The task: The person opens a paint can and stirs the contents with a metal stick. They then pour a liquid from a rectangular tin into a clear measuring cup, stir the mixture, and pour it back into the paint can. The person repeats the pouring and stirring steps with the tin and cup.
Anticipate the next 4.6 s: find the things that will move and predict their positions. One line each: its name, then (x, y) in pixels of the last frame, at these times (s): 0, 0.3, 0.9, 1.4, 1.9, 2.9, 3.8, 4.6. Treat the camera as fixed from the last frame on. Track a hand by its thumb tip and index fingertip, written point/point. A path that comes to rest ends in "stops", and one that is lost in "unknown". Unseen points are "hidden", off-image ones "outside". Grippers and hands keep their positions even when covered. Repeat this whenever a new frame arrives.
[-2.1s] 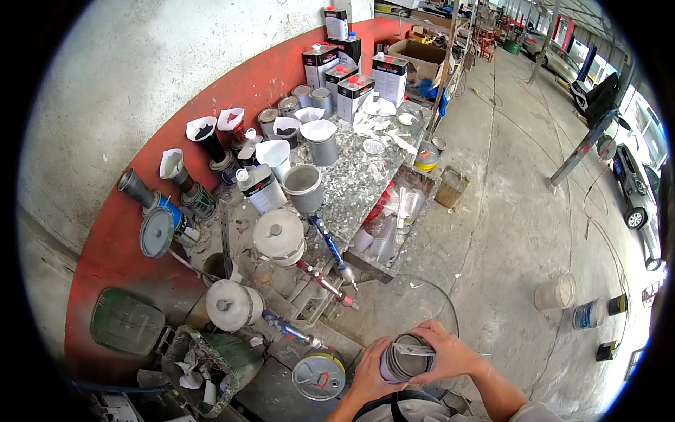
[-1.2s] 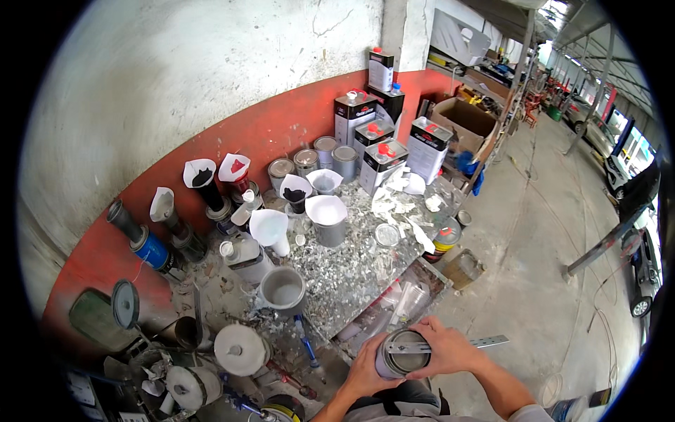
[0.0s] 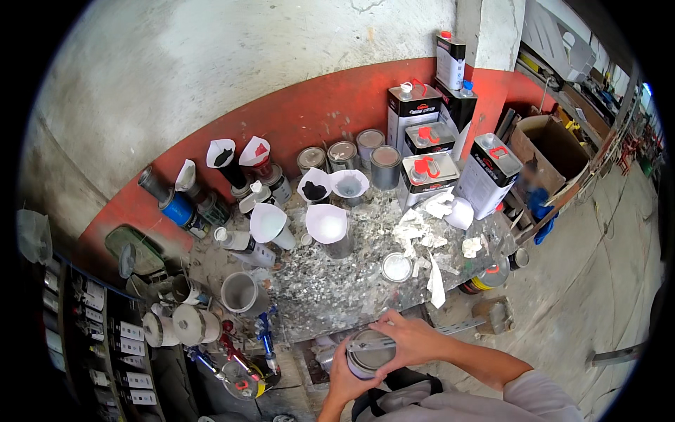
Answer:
round paint can with white label: (368, 356) (372, 351) (368, 356) (344, 366) (337, 352) (326, 326) (337, 330) (370, 301)
round metal paint can lid: (371, 349) (376, 346) (370, 350) (345, 363) (339, 351) (328, 327) (340, 329) (375, 297)
perforated metal stirring stick: (418, 335) (422, 333) (401, 329) (345, 136) (346, 146) (347, 145) hidden (421, 277)
left hand: (384, 376)/(347, 338) (386, 372)/(350, 335) (385, 376)/(343, 341) (368, 379)/(317, 356) (333, 350)/(302, 330) (339, 350)/(303, 326) (351, 338)/(317, 311) (377, 322)/(353, 280)
right hand: (381, 376)/(376, 326) (384, 373)/(377, 322) (382, 357)/(381, 318) (352, 165)/(362, 141) (351, 169)/(356, 139) (349, 168)/(358, 141) (370, 132)/(380, 133) (384, 311)/(378, 273)

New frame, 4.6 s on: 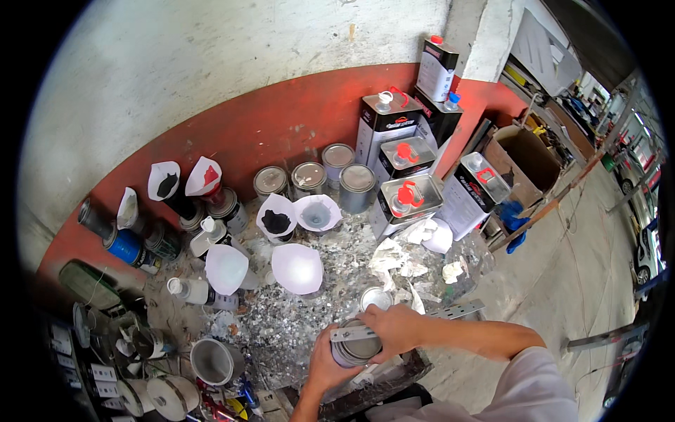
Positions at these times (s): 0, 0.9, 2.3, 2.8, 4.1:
round paint can with white label: (354, 347) (332, 348) (329, 338) (334, 339) (342, 336)
round metal paint can lid: (360, 342) (409, 281) stops
perforated metal stirring stick: (409, 321) (458, 324) (429, 272) (412, 291) (364, 341)
left hand: (364, 366)/(333, 326) (352, 361)/(305, 339) (347, 353)/(305, 328) (350, 355)/(307, 337) (355, 353)/(315, 326)
right hand: (373, 360)/(361, 319) (419, 275)/(415, 288) (468, 226)/(448, 247) (426, 280)/(420, 274) (353, 348)/(339, 344)

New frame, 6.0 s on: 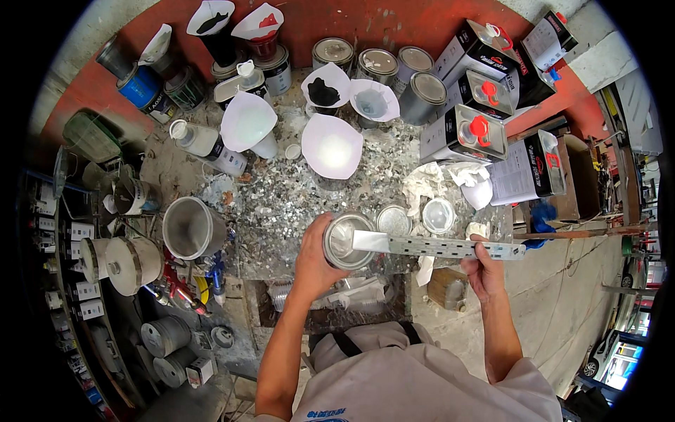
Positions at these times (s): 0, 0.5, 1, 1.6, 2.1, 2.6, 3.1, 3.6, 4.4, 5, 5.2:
round paint can with white label: (349, 242) (347, 243) (349, 242) (332, 238) (329, 237) (332, 237) (332, 237) (332, 237) (333, 229) (323, 224) (327, 224)
perforated metal stirring stick: (439, 247) (437, 245) (409, 260) (374, 256) (344, 256) (356, 236) (367, 229) (382, 228) (364, 199) (334, 174) (343, 176)
clear plastic measuring cup: hidden hidden hidden hidden hidden hidden (289, 297) (288, 301) (275, 342) (273, 353) (268, 353)
left hand: (350, 269)/(328, 215) (349, 269)/(327, 217) (346, 268)/(330, 216) (341, 267)/(322, 212) (342, 263)/(318, 210) (312, 267)/(292, 235) (283, 302)/(282, 299) (282, 307)/(278, 304) (265, 347)/(251, 352) (276, 362)/(261, 363) (275, 365)/(250, 342)
right hand: (479, 245)/(471, 236) (481, 241)/(471, 233) (387, 259)/(374, 248) (363, 247)/(353, 237) (342, 249)/(334, 239) (352, 230)/(349, 221) (357, 222)/(355, 210) (358, 221)/(358, 209) (327, 257)/(356, 206) (319, 247)/(349, 204) (319, 248)/(349, 200)

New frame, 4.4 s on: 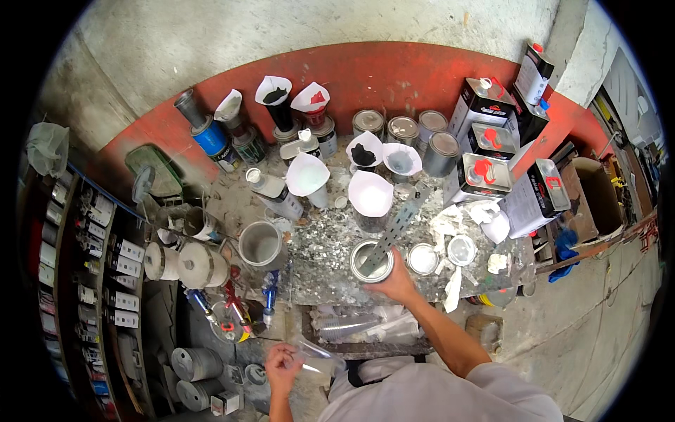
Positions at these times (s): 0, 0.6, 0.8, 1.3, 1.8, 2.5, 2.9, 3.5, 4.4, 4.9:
round paint can with white label: (371, 263) (363, 257) (367, 257) (335, 239) stops
round metal paint can lid: (461, 250) (461, 250) (461, 250) (461, 250) (461, 250) (461, 250) (461, 250) (461, 250) (458, 248) (481, 249)
perforated metal stirring stick: (393, 231) (370, 212) (377, 214) (346, 197) stops
clear plastic measuring cup: (314, 358) (311, 364) (307, 363) (299, 369) (352, 344) (387, 314) (398, 332) (391, 347) (365, 370) (373, 363)
small rectangular tin with red cap: (534, 74) (534, 74) (534, 74) (534, 74) (534, 74) (534, 74) (533, 75) (444, 190) (416, 197) (416, 197)
left hand: (305, 361)/(291, 364) (312, 373)/(298, 372) (311, 375)/(292, 351) (310, 385)/(281, 344) (361, 365)/(355, 332) (402, 331)/(383, 309) (415, 340)/(387, 322) (414, 355)/(384, 333) (380, 381)/(356, 357) (390, 376)/(365, 350)
right hand: (366, 287)/(390, 245) (360, 278)/(385, 242) (359, 278)/(384, 240) (329, 260)/(356, 227) (446, 294)/(450, 285) (540, 85)/(554, 81) (533, 60)/(547, 65) (450, 178)/(453, 156) (449, 262)/(461, 237) (491, 240)/(472, 243)

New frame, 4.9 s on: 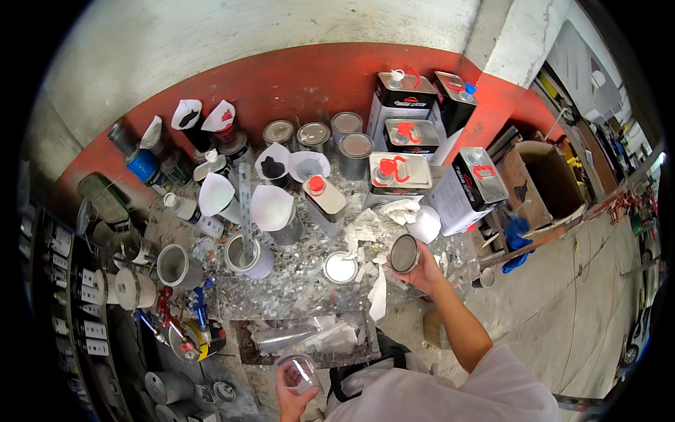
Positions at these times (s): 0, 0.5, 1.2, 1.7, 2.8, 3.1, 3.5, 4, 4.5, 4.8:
round metal paint can lid: (404, 253) (416, 251) (422, 252) stops
clear plastic measuring cup: (298, 376) (290, 378) (294, 365) hidden (338, 341) (347, 341) (343, 375) (335, 401) (379, 367) (430, 293)
large black and white rectangular tin: (452, 105) (452, 105) (452, 105) (451, 108) (494, 57) (484, 95) (448, 193) (395, 234) (404, 217) (404, 217)
blue screw cap: (469, 89) (469, 89) (469, 89) (466, 98) (530, 27) (534, 59) (529, 150) (440, 220) (434, 214) (435, 217)
left hand: (317, 388)/(291, 362) (307, 389)/(283, 366) (311, 374)/(289, 355) (335, 366)/(310, 351) (357, 342)/(326, 327) (364, 344)/(335, 325) (364, 383)/(333, 362) (347, 409)/(324, 386) (394, 384)/(367, 356) (426, 315)/(416, 280)
right hand: (417, 242)/(397, 246) (406, 264)/(423, 238) (476, 177)/(474, 176) (449, 88)/(452, 88) outside unknown

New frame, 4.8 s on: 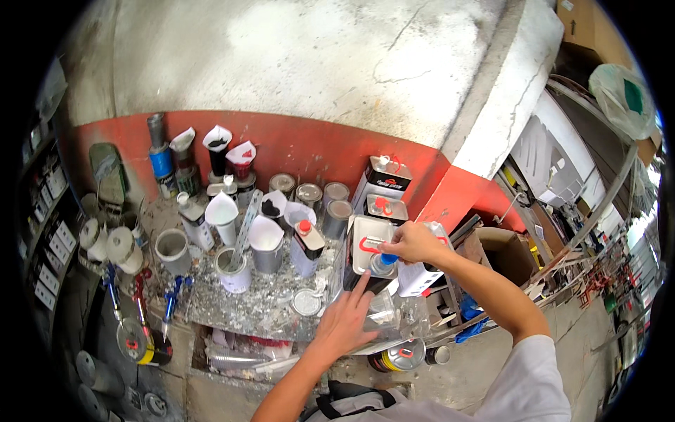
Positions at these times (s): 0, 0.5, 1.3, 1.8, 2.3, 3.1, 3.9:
clear plastic measuring cup: (380, 314) (381, 306) (381, 305) (374, 311) (304, 338) (326, 373) (339, 387)
large black and white rectangular tin: (369, 256) (369, 256) (369, 256) (369, 256) (369, 256) (365, 261) (355, 315)
blue screw cap: (389, 256) (386, 256) (384, 255) (431, 208) (437, 234) stops
left hand: (375, 334)/(369, 300) (372, 324)/(365, 295) (373, 326)/(364, 296) (372, 331)/(361, 298) (326, 353)/(294, 323) (348, 390)/(312, 365) (354, 404)/(324, 381)
right hand: (380, 251)/(399, 256) (385, 257)/(387, 250) (391, 264)/(394, 250) (429, 212)/(435, 207) (437, 234)/(444, 231) (360, 238)/(367, 248) (346, 296)/(359, 308)

